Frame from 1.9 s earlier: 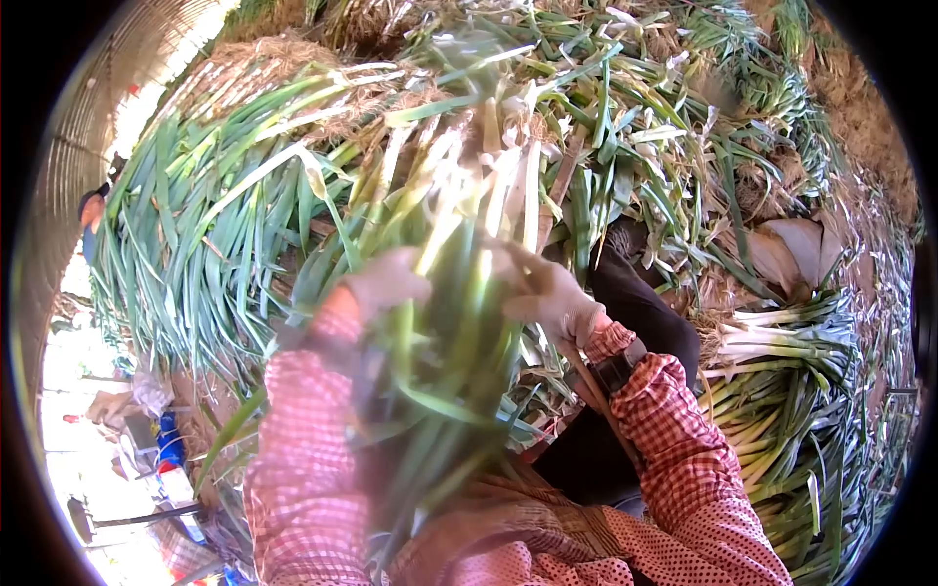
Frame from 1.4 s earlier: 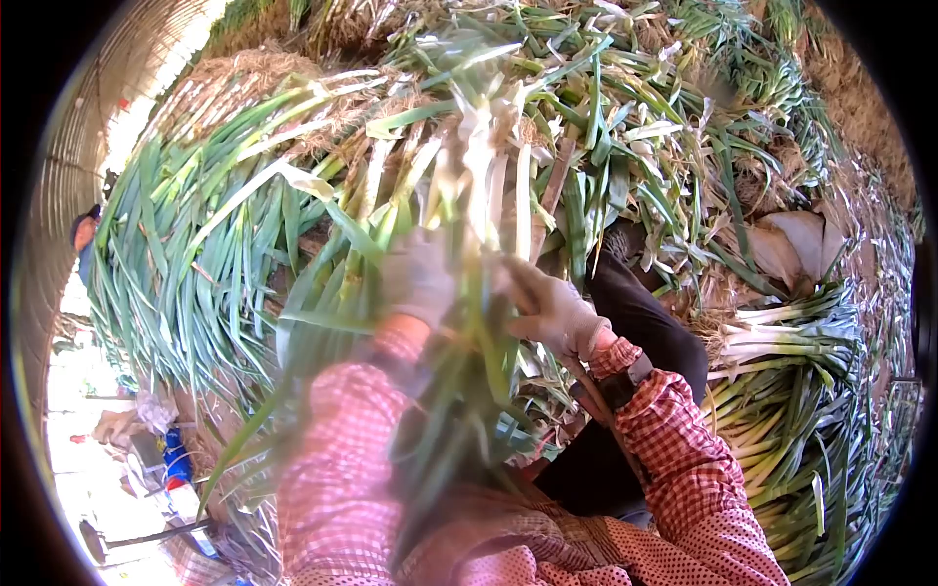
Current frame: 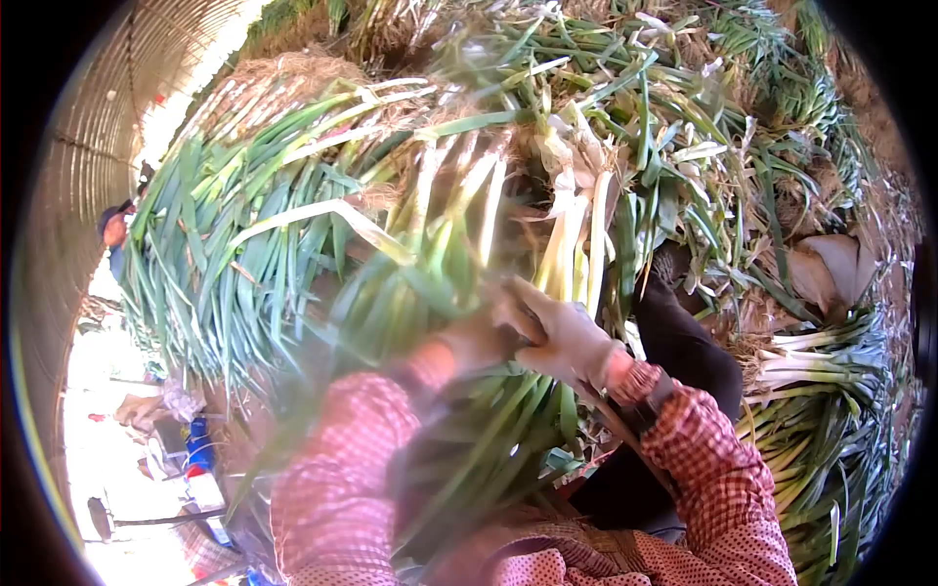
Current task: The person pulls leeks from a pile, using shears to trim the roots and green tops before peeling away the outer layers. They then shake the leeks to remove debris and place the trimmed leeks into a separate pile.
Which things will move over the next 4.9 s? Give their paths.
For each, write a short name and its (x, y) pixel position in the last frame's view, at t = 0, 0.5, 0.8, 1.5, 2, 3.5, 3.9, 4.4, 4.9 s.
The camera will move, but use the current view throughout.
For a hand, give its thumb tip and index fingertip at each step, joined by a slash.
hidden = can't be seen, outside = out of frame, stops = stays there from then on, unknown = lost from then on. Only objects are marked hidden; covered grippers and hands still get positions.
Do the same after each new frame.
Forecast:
metal shears: (519, 315) (511, 218) (546, 276) (493, 290) (512, 268) (544, 213) (454, 350) (439, 337) (499, 315)
long leek: (454, 212) (454, 193) (489, 192) (454, 204) (479, 239) (471, 248) (486, 244) stops
long leek: hidden hidden hidden hidden hidden hidden (386, 261) (393, 274) (446, 259)
left hand: (506, 326)/(509, 312) (458, 229)/(463, 225) (458, 117)/(474, 118) (454, 255)/(431, 260) (467, 305)/(443, 305) (457, 184)/(456, 196) (406, 317)/(401, 321) (405, 309)/(383, 296) (456, 287)/(440, 284)
right hand: (529, 350)/(517, 282) (507, 252)/(512, 199) (557, 325)/(549, 253) (497, 318)/(501, 250) (507, 309)/(519, 241) (534, 251)/(546, 207) (482, 393)/(460, 328) (459, 378)/(449, 316) (494, 352)/(502, 284)

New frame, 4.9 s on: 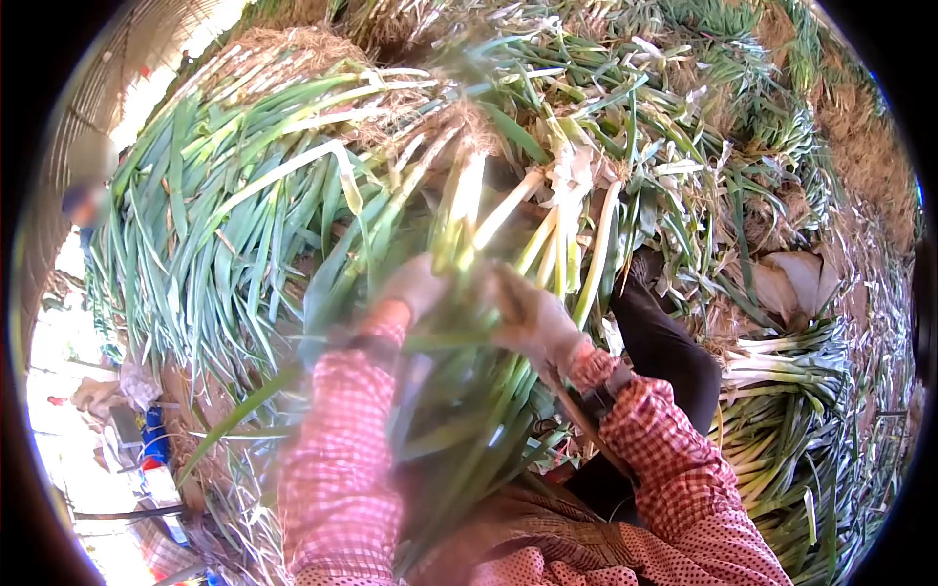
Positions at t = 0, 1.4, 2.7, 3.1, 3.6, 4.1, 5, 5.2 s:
metal shears: (501, 293) (540, 240) (488, 243) (479, 201) (471, 263) (472, 237) (527, 273) (540, 304)
long leek: (454, 234) (451, 230) (506, 214) (506, 214) (506, 214) (506, 214) (506, 214) hidden
thick leek: hidden hidden (445, 199) (437, 204) (432, 209) (428, 214) (427, 232) (427, 232)
left hand: (456, 266)/(437, 264) (459, 265)/(445, 262) (449, 230)/(431, 219) (437, 229)/(425, 225) (417, 229)/(410, 229) (433, 257)/(430, 251) (467, 285)/(469, 282) (480, 319)/(485, 311)
right hand: (497, 327)/(505, 264) (526, 275)/(536, 218) (498, 274)/(490, 227) (483, 235)/(477, 197) (487, 300)/(470, 254) (486, 270)/(471, 224) (555, 321)/(525, 256) (568, 342)/(529, 281)

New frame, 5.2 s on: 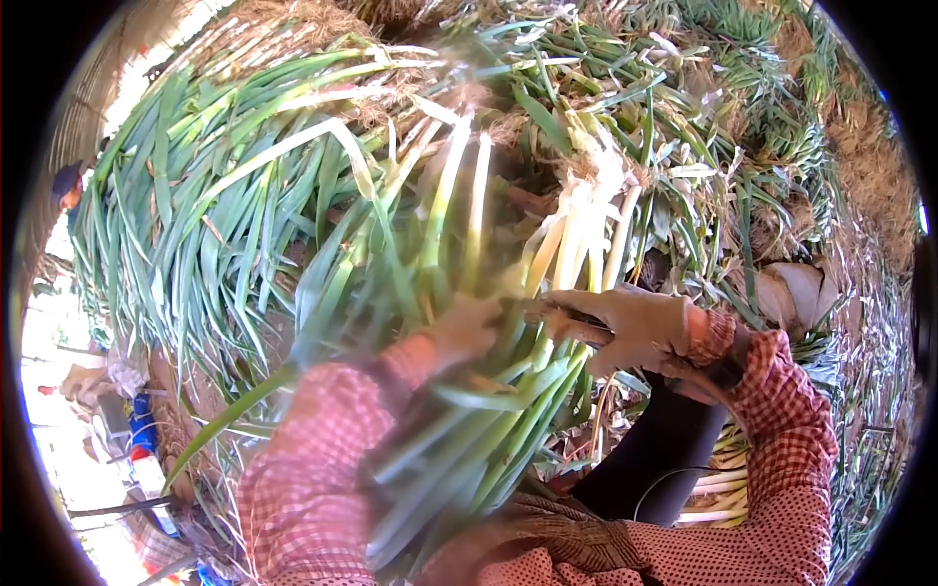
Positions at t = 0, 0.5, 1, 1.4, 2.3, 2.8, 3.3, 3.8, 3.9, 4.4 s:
metal shears: (563, 318) (555, 328) (554, 304) (546, 270) (591, 262) (603, 294) (530, 241) (496, 195) (454, 248) (468, 289)
thick leek: (434, 231) (434, 231) (451, 167) (450, 174) (448, 195) (446, 191) (491, 215) (516, 299) (540, 253) (540, 253)
leek with pale stem: hidden hidden hidden hidden hidden hidden hidden hidden (392, 187) (412, 212)
left hand: (491, 325)/(495, 315) (456, 286)/(444, 281) (477, 191)/(475, 189) (463, 114)/(474, 110) (497, 138)/(493, 140) (465, 234)/(432, 206) (505, 268)/(485, 239) (499, 287)/(495, 286) (418, 243)/(411, 247) (418, 260)/(391, 246)
right hand: (591, 361)/(551, 292) (580, 368)/(532, 300) (568, 343)/(538, 283) (556, 309)/(531, 250) (593, 306)/(592, 247) (606, 326)/(614, 260) (534, 276)/(539, 216) (487, 241)/(498, 189) (462, 276)/(456, 219) (481, 327)/(472, 257)

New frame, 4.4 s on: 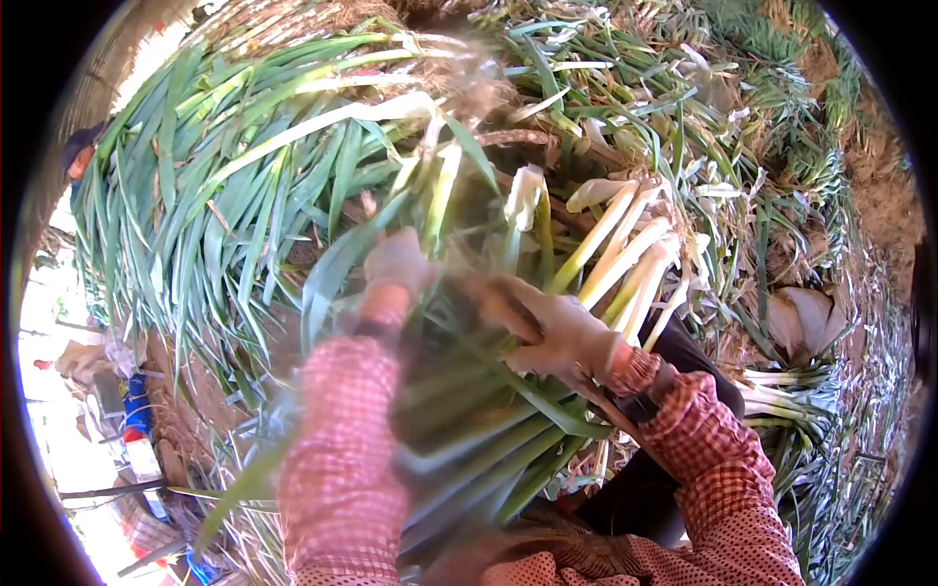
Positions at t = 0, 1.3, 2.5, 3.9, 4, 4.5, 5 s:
metal shears: (498, 305) (567, 266) (481, 240) (563, 248) (559, 273) (566, 271) (558, 293)
leek with pale stem: (437, 212) (511, 270) (534, 208) hidden hidden hidden hidden
slender leek: (402, 179) (402, 179) (442, 234) (518, 240) (547, 269) (550, 261) (550, 261)
leek with brownish stem: hidden hidden (418, 155) (418, 155) (418, 155) (441, 149) (473, 210)
left hand: (440, 265)/(411, 247) (496, 337)/(470, 318) (436, 273)/(428, 263) (499, 295)/(497, 274) (506, 298)/(506, 281) (427, 161)/(406, 155) (470, 227)/(435, 235)
right hand: (510, 347)/(503, 270) (572, 299)/(577, 231) (474, 282)/(486, 212) (559, 298)/(565, 231) (570, 321)/(568, 251) (587, 323)/(585, 252) (567, 343)/(565, 265)

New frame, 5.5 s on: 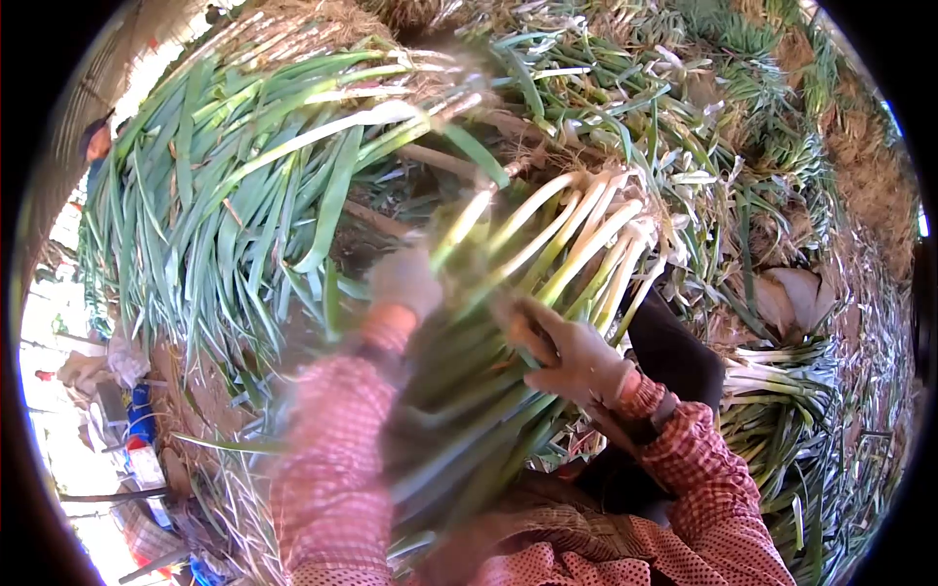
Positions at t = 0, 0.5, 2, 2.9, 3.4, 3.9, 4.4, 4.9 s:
metal shears: (522, 325) (501, 231) (470, 307) (523, 246) (524, 210) (541, 230) (495, 197) (589, 253)
leek with brownish stem: (454, 234) (453, 220) (403, 228) (453, 215) (451, 204) (444, 220) (423, 209) (498, 229)
left hand: (432, 275)/(422, 265) (429, 272)/(429, 239) (398, 267)/(414, 273) (416, 267)/(408, 250) (389, 260)/(391, 235) (419, 281)/(413, 278) (389, 254)/(393, 268) (448, 275)/(452, 255)
right hand: (536, 371)/(528, 293) (500, 261)/(512, 219) (486, 355)/(473, 282) (518, 292)/(525, 230) (510, 247)/(516, 210) (528, 265)/(534, 216) (490, 235)/(500, 192) (576, 291)/(593, 236)

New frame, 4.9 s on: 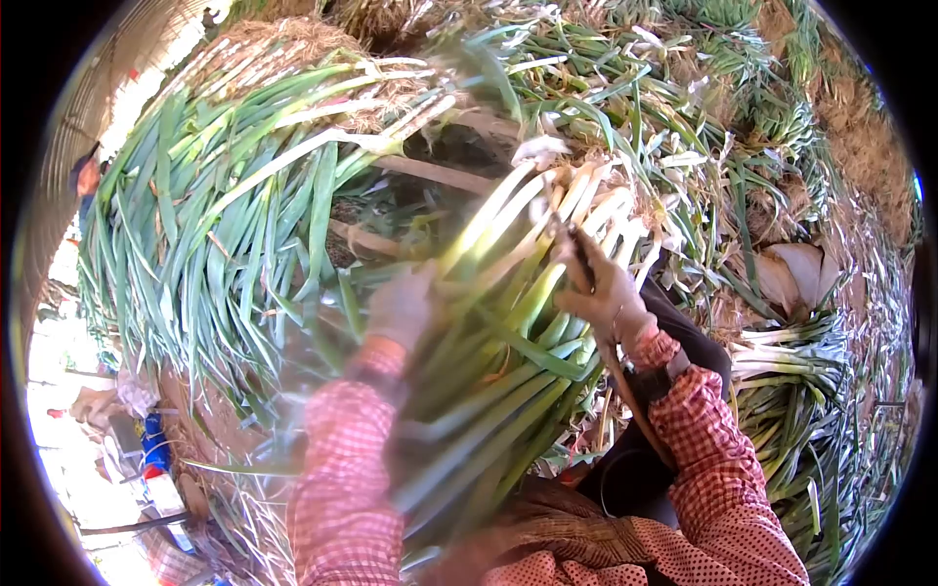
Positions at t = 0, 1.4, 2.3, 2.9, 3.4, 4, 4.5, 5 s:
metal shears: (572, 253) (516, 252) (513, 230) (520, 221) (514, 255) (514, 259) (504, 301) (474, 268)
leek with brownish stem: (466, 242) (480, 212) stops
thin white leek: hidden (442, 214) (471, 212) (472, 206) (454, 204) stops
pair of unpeeled leeks: hidden (379, 140) (379, 140) (379, 140) (385, 134) (424, 156) (441, 201) (436, 200)
left hand: (430, 289)/(433, 267) (438, 232)/(416, 233) (450, 238)/(447, 232) (452, 236)/(449, 226) (384, 168)/(379, 156) (401, 200)/(389, 187) (419, 239)/(404, 234) (416, 248)/(406, 244)
right hand: (560, 296)/(575, 235) (521, 299)/(520, 233) (510, 262)/(518, 210) (507, 255)/(517, 211) (541, 297)/(528, 240) (544, 301)/(531, 239) (514, 335)/(504, 267) (481, 302)/(483, 244)

